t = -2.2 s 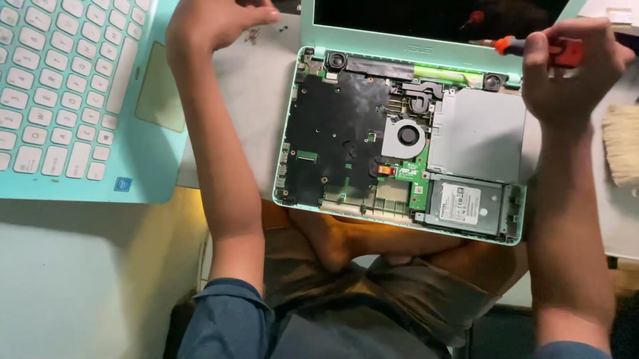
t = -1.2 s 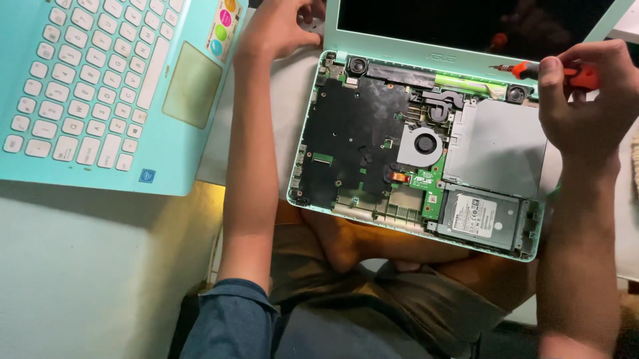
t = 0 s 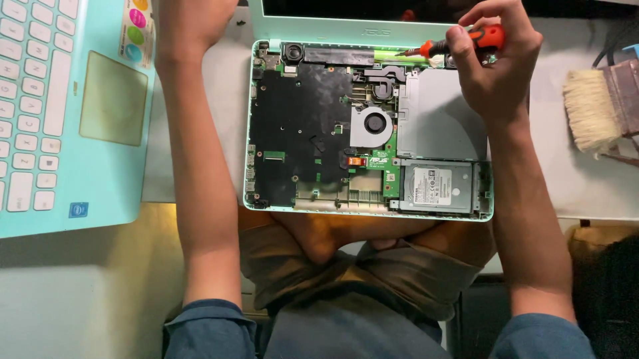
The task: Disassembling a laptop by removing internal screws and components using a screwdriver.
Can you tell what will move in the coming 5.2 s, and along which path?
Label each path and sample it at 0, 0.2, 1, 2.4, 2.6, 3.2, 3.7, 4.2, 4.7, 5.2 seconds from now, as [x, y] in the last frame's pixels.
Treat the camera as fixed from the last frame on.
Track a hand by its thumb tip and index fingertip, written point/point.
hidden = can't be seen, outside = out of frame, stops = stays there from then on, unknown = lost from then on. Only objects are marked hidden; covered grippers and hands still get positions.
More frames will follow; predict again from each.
orange and black screwdriver: [454, 44] [459, 44] [451, 54] [419, 95] [420, 96] hidden hidden [412, 127] [412, 114] [413, 117]
right hand: [454, 27]/[467, 25] [461, 26]/[476, 20] [454, 35]/[460, 24] [410, 88]/[415, 80] [415, 91]/[417, 83] [399, 129]/[423, 138] [357, 132]/[384, 123] [402, 141]/[405, 117] [394, 122]/[411, 106] [382, 124]/[415, 107]

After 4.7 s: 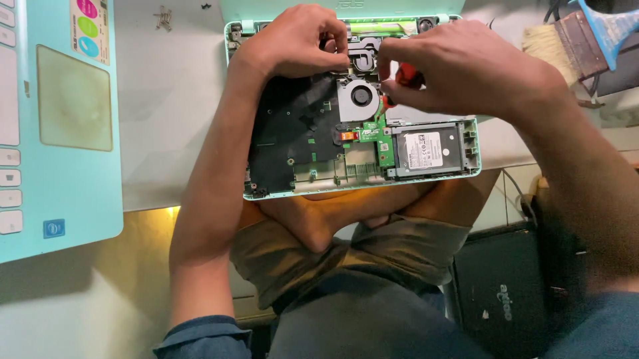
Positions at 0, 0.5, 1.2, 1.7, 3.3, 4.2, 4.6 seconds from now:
orange and black screwdriver: [402, 82] [404, 84] [401, 80] [399, 82] hidden [441, 42] [420, 68]
left hand: [341, 62]/[338, 63] [344, 63]/[337, 63] [346, 62]/[342, 61] [347, 58]/[343, 58] [369, 106]/[373, 117] [370, 71]/[363, 69] [364, 53]/[352, 52]
right hand: [386, 92]/[400, 74] [375, 95]/[404, 75] [385, 97]/[384, 65] [386, 102]/[393, 74] outside [448, 29]/[447, 23] [418, 64]/[417, 61]

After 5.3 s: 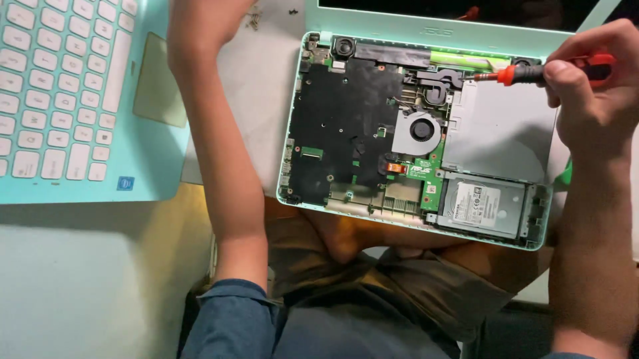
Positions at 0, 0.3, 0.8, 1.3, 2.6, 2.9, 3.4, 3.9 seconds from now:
orange and black screwdriver: [539, 74] [521, 82] [517, 86] [524, 81] [497, 103] [441, 132] [415, 147] hidden
right hand: [553, 64]/[565, 58] [534, 70]/[538, 68] [524, 75]/[529, 70] [533, 72]/[538, 68] [516, 75]/[519, 83] [434, 114]/[447, 116] [400, 138]/[414, 137] [388, 147]/[435, 145]

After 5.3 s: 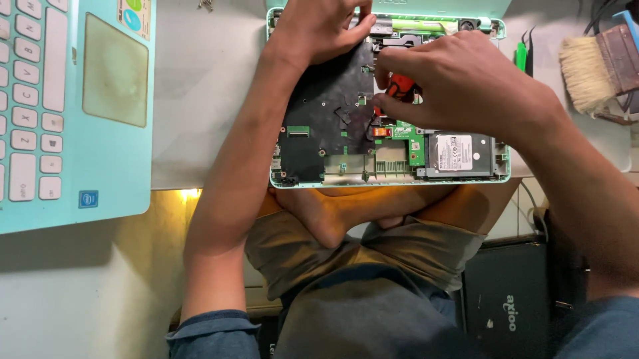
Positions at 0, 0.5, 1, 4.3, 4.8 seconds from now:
orange and black screwdriver: [396, 93] [396, 91] [395, 91] hidden outside
left hand: [372, 16]/[357, 17] [374, 19]/[363, 16] [375, 19]/[365, 15] [383, 30]/[386, 45] unknown
right hand: [374, 103]/[393, 83] [379, 95]/[387, 77] [381, 91]/[387, 78] unknown

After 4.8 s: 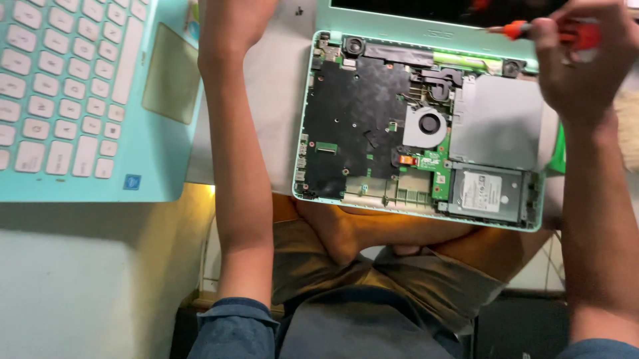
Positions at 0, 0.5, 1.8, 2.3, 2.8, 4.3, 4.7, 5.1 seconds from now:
orange and black screwdriver: [544, 32] [568, 51] [543, 59] [543, 58] [537, 62] [539, 64] [537, 73] [521, 76]
right hand: [545, 15]/[561, 19] [582, 50]/[573, 52] [549, 45]/[564, 50] [548, 44]/[559, 51] [539, 49]/[547, 58] [539, 50]/[552, 54] [545, 59]/[554, 51] [524, 63]/[534, 56]

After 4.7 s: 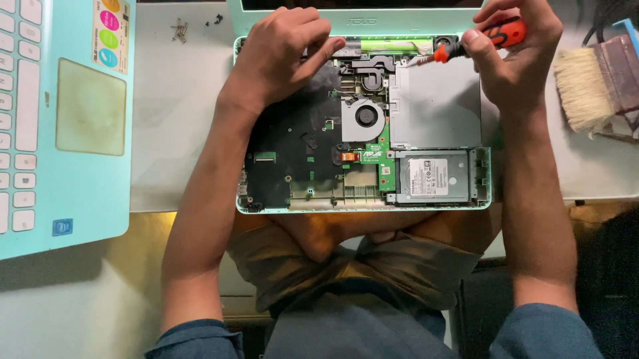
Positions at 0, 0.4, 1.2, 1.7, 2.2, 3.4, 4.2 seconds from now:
orange and black screwdriver: [467, 46] [454, 51] [486, 29] [465, 41] [485, 13] [477, 22] [484, 13]
left hand: [339, 40]/[313, 49] [335, 40]/[322, 41] [337, 44]/[314, 47] [333, 47]/[320, 46] [320, 52]/[327, 44] [338, 58]/[334, 57] [318, 28]/[322, 21]
right hand: [471, 31]/[480, 21] [455, 37]/[463, 28] [490, 14]/[496, 11] [466, 27]/[475, 22] outside/[510, 8] [481, 6]/[491, 8] outside/[504, 3]

